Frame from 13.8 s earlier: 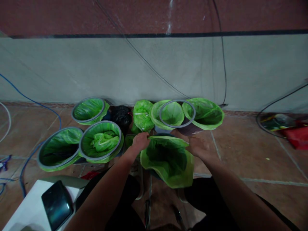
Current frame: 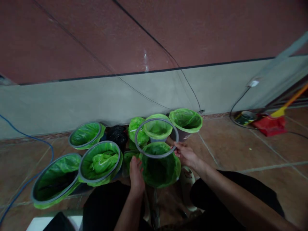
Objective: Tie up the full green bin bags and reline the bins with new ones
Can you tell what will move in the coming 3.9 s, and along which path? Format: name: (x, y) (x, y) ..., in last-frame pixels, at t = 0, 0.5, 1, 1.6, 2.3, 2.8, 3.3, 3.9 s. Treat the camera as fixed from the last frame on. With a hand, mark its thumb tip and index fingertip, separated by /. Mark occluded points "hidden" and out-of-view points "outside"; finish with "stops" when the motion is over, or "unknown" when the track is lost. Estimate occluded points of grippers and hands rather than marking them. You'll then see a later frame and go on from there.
grey plastic bin ring: (156, 138) (175, 162) (238, 145) (196, 166) (195, 164) hidden hidden (198, 140)
left hand: (133, 159)/(136, 157) (148, 166)/(147, 163) (172, 158)/(172, 160) (172, 157)/(174, 161) (166, 154)/(164, 150) (171, 152)/(165, 147) (173, 153)/(168, 152) (175, 178)/(175, 174)
right hand: (172, 142)/(174, 146) (203, 155)/(193, 159) (226, 141)/(221, 140) (180, 153)/(177, 156) (182, 153)/(178, 156) (169, 146)/(168, 150) (174, 145)/(174, 147) (197, 140)/(199, 131)

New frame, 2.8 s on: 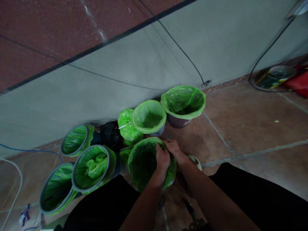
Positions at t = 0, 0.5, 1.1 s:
left hand: (165, 149)/(158, 143) (166, 151)/(162, 148) (170, 180)/(171, 173)
right hand: (163, 141)/(162, 145) (168, 138)/(168, 141) (189, 142)/(192, 126)

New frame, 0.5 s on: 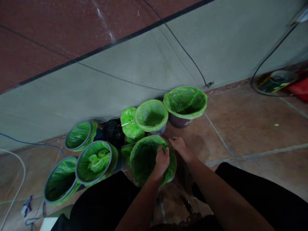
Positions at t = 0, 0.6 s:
left hand: (167, 149)/(163, 146) (170, 176)/(171, 170)
right hand: (169, 137)/(169, 140) (190, 139)/(193, 125)

